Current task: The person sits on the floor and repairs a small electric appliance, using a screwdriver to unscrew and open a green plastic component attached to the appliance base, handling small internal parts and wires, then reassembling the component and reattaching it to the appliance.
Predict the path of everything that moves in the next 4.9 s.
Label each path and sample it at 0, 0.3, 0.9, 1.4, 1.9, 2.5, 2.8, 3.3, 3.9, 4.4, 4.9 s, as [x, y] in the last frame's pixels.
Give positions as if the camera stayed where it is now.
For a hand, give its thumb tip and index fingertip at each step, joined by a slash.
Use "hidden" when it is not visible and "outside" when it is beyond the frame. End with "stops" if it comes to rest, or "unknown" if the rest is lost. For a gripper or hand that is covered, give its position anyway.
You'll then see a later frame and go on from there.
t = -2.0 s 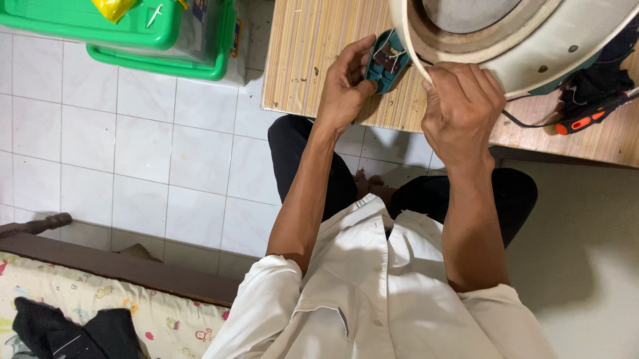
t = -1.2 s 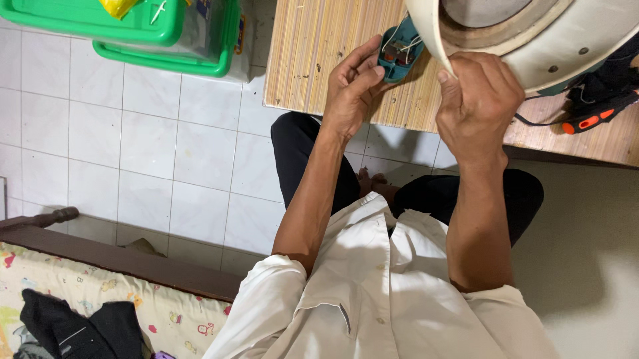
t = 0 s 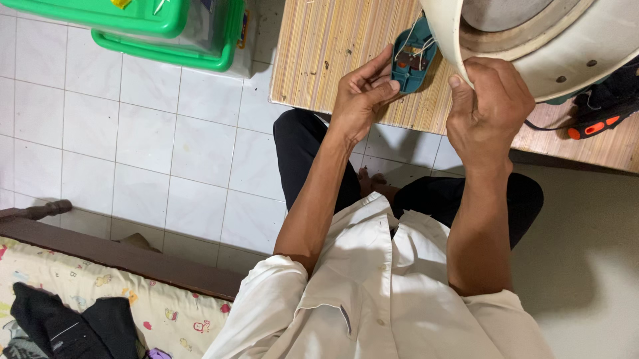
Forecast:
cream round appliance body: [522, 38] [523, 41] [525, 39] [530, 40] [529, 43] [534, 44] [533, 43] [528, 39] [524, 36] [557, 19] [559, 21]
teal oval plastic housing: [411, 60] [411, 59] [411, 59] [414, 48] [411, 40] [411, 38] [411, 41] [414, 43] [411, 47] stops
left hand: [395, 85]/[391, 46] [393, 80]/[392, 42] [393, 83]/[397, 30] [399, 60]/[408, 45] [400, 68]/[406, 52] [405, 54]/[404, 48] [405, 56]/[403, 51] [425, 52]/[417, 49] [406, 61]/[405, 59] [424, 53]/[422, 50] [402, 60]/[412, 38]
right hand: [454, 74]/[460, 77] [454, 76]/[460, 78] [453, 75]/[459, 79] [452, 75]/[461, 76] [456, 76]/[462, 79] [452, 75]/[461, 76] [451, 72]/[462, 75] [455, 70]/[462, 74] [453, 70]/[462, 71] [460, 69]/[467, 66] [458, 71]/[471, 65]

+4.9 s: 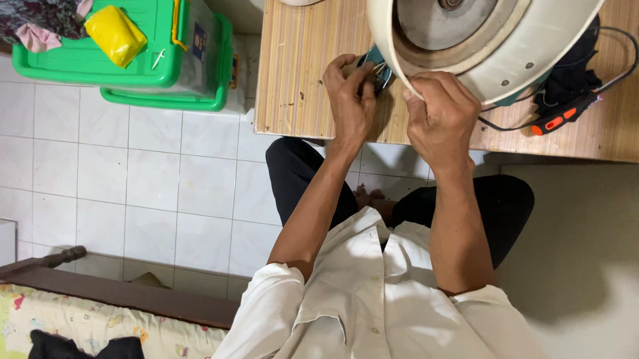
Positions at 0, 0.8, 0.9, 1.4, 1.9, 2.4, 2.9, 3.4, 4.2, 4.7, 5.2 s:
cream round appliance body: [477, 40] [473, 36] [473, 37] [471, 40] [462, 37] stops
teal oval plastic housing: [373, 74] [373, 74] [373, 74] [365, 81] [382, 82] [374, 77] [368, 78] [366, 95] [366, 99] [360, 94] [365, 97]
left hand: [365, 84]/[370, 65] [372, 77]/[371, 76] [371, 76]/[370, 76] [371, 84]/[368, 86] [384, 89]/[374, 90] [372, 77]/[368, 83] [357, 72]/[358, 54] [366, 70]/[359, 71] [364, 63]/[371, 67] [354, 62]/[359, 65] [366, 69]/[362, 74]

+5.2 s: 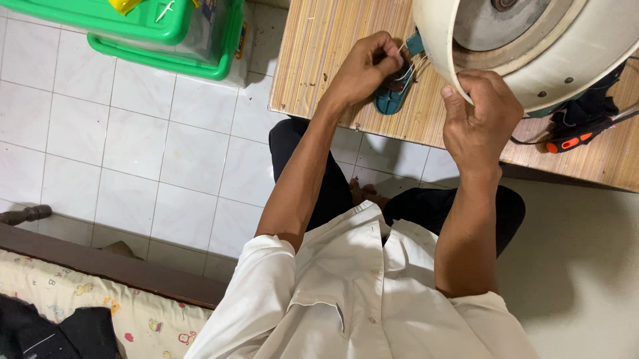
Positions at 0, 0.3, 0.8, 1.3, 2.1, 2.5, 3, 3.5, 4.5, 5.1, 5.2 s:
cream round appliance body: [519, 43] [517, 41] [517, 45] [515, 44] [515, 47] [514, 46] [503, 43] [507, 41] [510, 32] [510, 15] [508, 17]
small brown switch with wires: [395, 82] [395, 84] [394, 89] [403, 93] [399, 89] [398, 83] [396, 80] [398, 81] [398, 79] [400, 83] [400, 84]
left hand: [399, 60]/[394, 64] [406, 79]/[401, 80] [402, 75]/[398, 80] [394, 93]/[403, 85] [389, 89]/[404, 75] [385, 93]/[408, 66] [387, 93]/[403, 69] [391, 85]/[404, 67] [384, 92]/[403, 57] [392, 99]/[399, 48] [388, 97]/[397, 50]
right hand: [446, 87]/[454, 89] [445, 83]/[453, 84] [447, 84]/[454, 84] [446, 83]/[452, 86] [447, 82]/[453, 86] [446, 85]/[452, 90] [446, 94]/[457, 93] [445, 90]/[460, 96] [456, 72]/[462, 70] [453, 50]/[462, 40] [475, 52]/[486, 34]

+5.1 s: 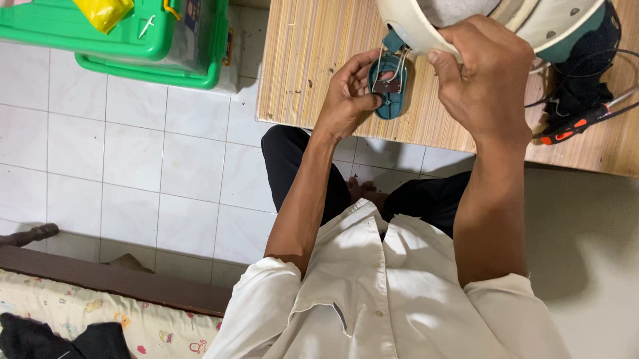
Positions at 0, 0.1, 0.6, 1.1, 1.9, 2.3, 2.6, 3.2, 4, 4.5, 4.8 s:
teal oval plastic housing: [387, 86] [387, 87] [386, 89] [388, 86] [381, 79] [376, 80] stops
black and orange screwdriver: [576, 125] [576, 125] [576, 125] [587, 134] [521, 180] [458, 122] [434, 100] [427, 98] [418, 101] [398, 109] [408, 104]
small brown switch with wires: [386, 86] [386, 87] [386, 88] [389, 85] [380, 76] [377, 77] stops
left hand: [379, 102]/[382, 50] [375, 101]/[381, 53] [370, 77]/[378, 53] [375, 75]/[377, 49] [360, 59]/[378, 60] [360, 56]/[379, 60] [357, 56]/[376, 62] [355, 56]/[374, 64] [357, 58]/[376, 62] [356, 60]/[371, 67] [359, 61]/[372, 67]
right hand: [433, 55]/[441, 45] [455, 57]/[464, 39] [590, 137]/[602, 134] [570, 132]/[599, 127] [542, 186]/[557, 178] [457, 128]/[493, 115] [429, 98]/[466, 85] [425, 103]/[463, 87] [407, 112]/[450, 93] [390, 121]/[414, 105] [400, 106]/[426, 95]

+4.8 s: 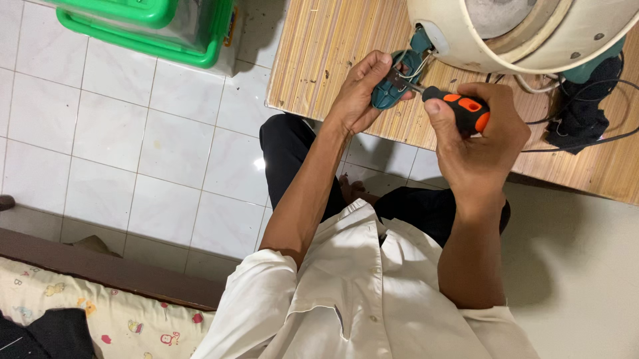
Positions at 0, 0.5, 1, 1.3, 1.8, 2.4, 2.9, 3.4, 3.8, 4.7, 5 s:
black and orange screwdriver: [447, 104] [451, 103] [467, 94] [462, 90] [461, 84] [468, 89] [464, 107] [471, 132] [472, 138] [455, 119] [461, 116]
left hand: [385, 57]/[396, 65] [384, 57]/[396, 68] [385, 55]/[396, 67] [385, 53]/[395, 65] [385, 54]/[396, 65] [386, 56]/[398, 66] [383, 54]/[393, 66] [384, 52]/[396, 63] [384, 71]/[398, 65] [393, 79]/[397, 69] [394, 83]/[400, 68]
right hand: [433, 106]/[461, 97] [432, 119]/[467, 91] [444, 89]/[481, 63] [427, 104]/[476, 61] [460, 83]/[485, 48] [439, 82]/[492, 52] [454, 112]/[476, 78] [475, 148]/[485, 129] [485, 145]/[490, 141] [469, 120]/[473, 120] [467, 122]/[475, 121]

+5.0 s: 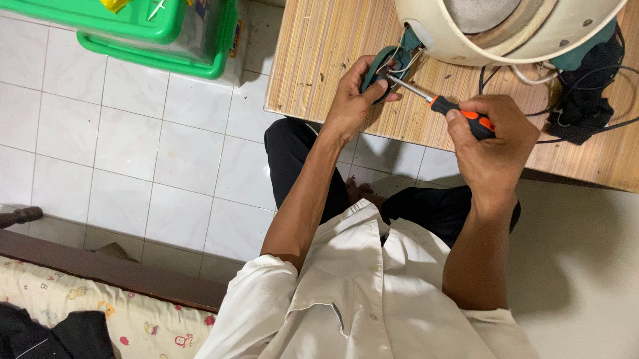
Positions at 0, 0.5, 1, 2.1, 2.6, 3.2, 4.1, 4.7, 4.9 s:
teal oval plastic housing: [380, 73] [381, 75] [382, 73] [385, 77] [387, 80] [385, 86] [374, 68] [374, 51] [374, 51]
black and orange screwdriver: [448, 110] [437, 93] [438, 84] [448, 90] [397, 91] [443, 75] [427, 76] [417, 76] [443, 88]
small brown switch with wires: [385, 73] [386, 75] [386, 72] [389, 73] [394, 70] [415, 70] [399, 71] stops
left hand: [386, 82]/[391, 67] [386, 83]/[391, 67] [385, 82]/[390, 67] [366, 68]/[388, 65] [375, 77]/[380, 76] [369, 72]/[387, 79] [365, 60]/[361, 46] [387, 67]/[392, 56] [384, 67]/[388, 56]
right hand: [455, 115]/[463, 114] [426, 101]/[458, 70] [425, 94]/[460, 51] [442, 108]/[449, 88] [395, 90]/[400, 74] [420, 73]/[423, 70] [404, 77]/[405, 78] [399, 77]/[402, 65] [421, 77]/[428, 75]

